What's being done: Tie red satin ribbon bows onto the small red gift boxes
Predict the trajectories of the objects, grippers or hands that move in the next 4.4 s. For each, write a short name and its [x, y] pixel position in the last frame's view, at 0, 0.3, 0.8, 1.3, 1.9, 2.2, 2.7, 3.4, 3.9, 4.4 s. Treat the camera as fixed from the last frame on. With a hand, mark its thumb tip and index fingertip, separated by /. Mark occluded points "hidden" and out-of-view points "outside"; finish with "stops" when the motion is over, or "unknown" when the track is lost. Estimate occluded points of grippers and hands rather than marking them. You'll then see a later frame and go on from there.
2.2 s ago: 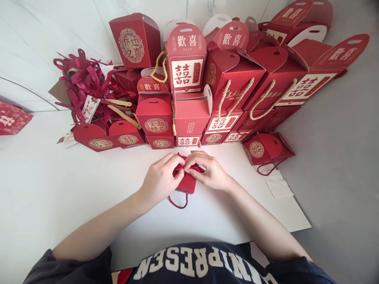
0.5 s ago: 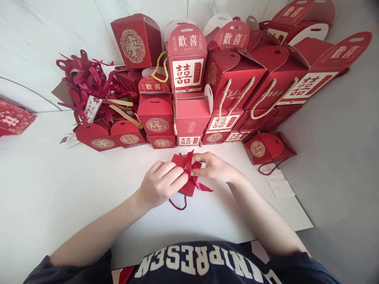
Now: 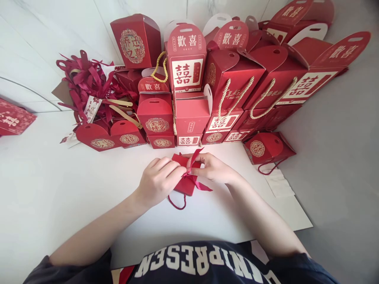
left hand: [179, 171]/[181, 173] [181, 177]/[176, 174] [172, 170]/[169, 175] [172, 170]/[170, 170] [170, 174]/[177, 172] [170, 174]/[176, 174] [174, 169]/[173, 171] [183, 173]/[174, 174] [179, 163]/[172, 175] [182, 164]/[171, 173]
right hand: [187, 171]/[184, 172] [188, 172]/[183, 170] [196, 172]/[198, 173] [202, 168]/[201, 166] [193, 167]/[196, 169] [194, 164]/[195, 170] [193, 167]/[200, 174] [197, 162]/[201, 171] [194, 170]/[201, 176] [201, 169]/[212, 180]

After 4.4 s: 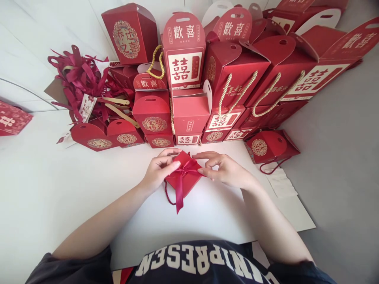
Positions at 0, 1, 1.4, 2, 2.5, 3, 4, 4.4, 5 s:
small red gift box with cord handles: [184, 174] [186, 176] [187, 175] [190, 176] [189, 176] [189, 177] [50, 177] outside outside
left hand: [181, 164]/[170, 173] [187, 182]/[179, 178] [184, 180]/[167, 176] [194, 174]/[182, 178] [192, 183]/[181, 177] [180, 174]/[169, 177] unknown
right hand: [200, 170]/[212, 181] [198, 172]/[204, 178] [200, 171]/[205, 177] [196, 162]/[203, 173] [195, 160]/[202, 171] [201, 153]/[194, 160] [204, 151]/[203, 161] [203, 149]/[202, 158] [268, 136]/[283, 133]

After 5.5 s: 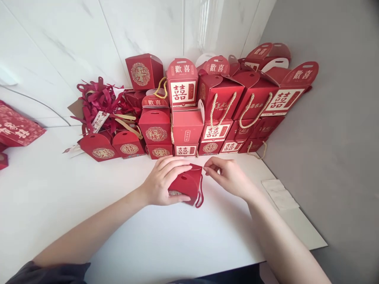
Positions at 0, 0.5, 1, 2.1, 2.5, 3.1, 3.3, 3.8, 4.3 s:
small red gift box with cord handles: [186, 184] [181, 179] [186, 189] [183, 175] [183, 175] stops
red satin ribbon: hidden hidden hidden hidden [89, 126] [141, 171] [184, 186] [197, 174] [208, 208]
left hand: [191, 202]/[193, 169] [183, 192]/[171, 181] [184, 210]/[179, 202] [133, 132]/[131, 126] [102, 126]/[84, 132] [191, 192]/[193, 193] [197, 198]/[197, 178] [184, 189]/[184, 196] [171, 224]/[173, 224]
right hand: [206, 169]/[206, 174] [194, 182]/[194, 180] [189, 198]/[185, 186] [193, 176]/[188, 164] [193, 175]/[188, 166] [188, 194]/[183, 173] [194, 183]/[186, 177] [229, 143]/[213, 149] [245, 135]/[239, 143]

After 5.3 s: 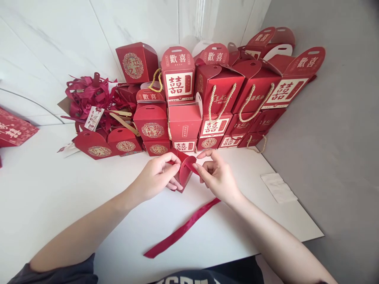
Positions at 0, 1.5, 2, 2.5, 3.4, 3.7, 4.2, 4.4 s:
red satin ribbon: [198, 215] [198, 214] [202, 210] [200, 211] [200, 212] [199, 214] [190, 223] [194, 217]
left hand: [184, 163]/[181, 168] [184, 159]/[184, 172] [181, 163]/[179, 167] [186, 176]/[189, 177] [184, 174]/[184, 176] [174, 160]/[168, 168] [176, 163]/[173, 167] [178, 164]/[177, 167]
right hand: [195, 165]/[199, 161] [191, 170]/[191, 165] [192, 172]/[195, 169] [188, 179]/[198, 177] [187, 182]/[195, 179] [187, 192]/[201, 200] [196, 208]/[195, 204] [194, 204]/[195, 209]

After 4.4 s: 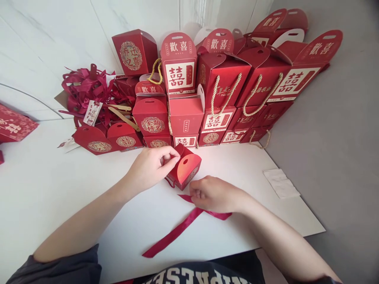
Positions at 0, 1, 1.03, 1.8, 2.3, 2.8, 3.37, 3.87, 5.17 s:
small red gift box with cord handles: [184, 166] [184, 167] [184, 167] [178, 172] [182, 181] [183, 185] [183, 185] [185, 185] [178, 174]
red satin ribbon: [195, 212] [205, 203] [205, 203] [198, 202] [199, 202] [199, 202] [200, 200] [190, 181] [176, 167]
left hand: [178, 159]/[178, 162] [182, 165]/[187, 164] [181, 163]/[187, 163] [173, 164]/[185, 150] [178, 160]/[182, 157] [177, 160]/[184, 158] [172, 150]/[170, 153] [131, 147]/[127, 148] [162, 173]/[157, 173]
right hand: [195, 199]/[196, 204] [193, 169]/[204, 180] [194, 167]/[203, 178] [192, 169]/[180, 165] [188, 172]/[180, 179] [185, 171]/[181, 179] [186, 173]/[182, 180] [206, 167]/[212, 181] [190, 163]/[192, 168]

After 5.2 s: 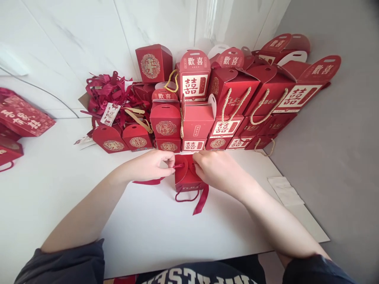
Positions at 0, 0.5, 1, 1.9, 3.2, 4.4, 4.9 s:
small red gift box with cord handles: [189, 173] [190, 172] [190, 171] [191, 170] [188, 170] [190, 166] [191, 156]
red satin ribbon: [187, 166] [187, 165] [189, 164] [190, 158] [176, 162] [189, 156] [192, 146]
left hand: [175, 171]/[169, 171] [166, 173]/[160, 179] [170, 173]/[159, 178] [157, 147]/[162, 149] [161, 166]/[155, 171] [172, 149]/[159, 159] [166, 140]/[167, 150]
right hand: [201, 163]/[201, 169] [210, 166]/[204, 168] [213, 157]/[215, 165] [211, 162]/[214, 170] [205, 160]/[204, 163] [212, 149]/[214, 147] [234, 102]/[239, 96]

